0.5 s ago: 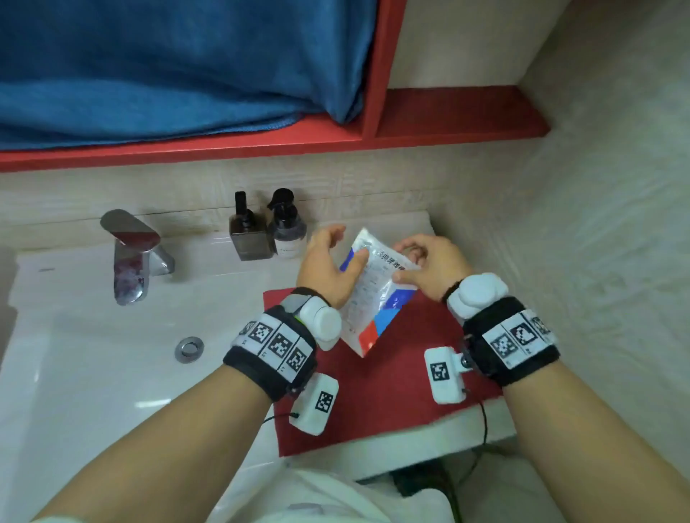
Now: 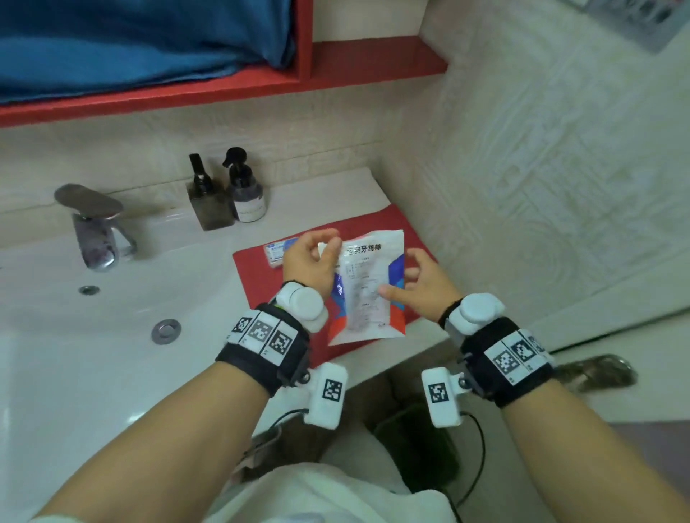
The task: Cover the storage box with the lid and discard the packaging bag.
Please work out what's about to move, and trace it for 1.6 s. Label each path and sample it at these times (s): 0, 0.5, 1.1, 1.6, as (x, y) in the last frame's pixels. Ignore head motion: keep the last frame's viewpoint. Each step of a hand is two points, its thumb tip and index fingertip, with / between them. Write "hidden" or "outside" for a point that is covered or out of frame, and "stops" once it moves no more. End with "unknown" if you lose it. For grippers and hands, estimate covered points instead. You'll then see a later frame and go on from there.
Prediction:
white, blue and red packaging bag: (368, 287) (378, 216) hidden hidden
left hand: (336, 242)/(338, 238) (329, 221)/(308, 218) unknown
right hand: (379, 292)/(392, 263) (430, 264)/(427, 246) unknown

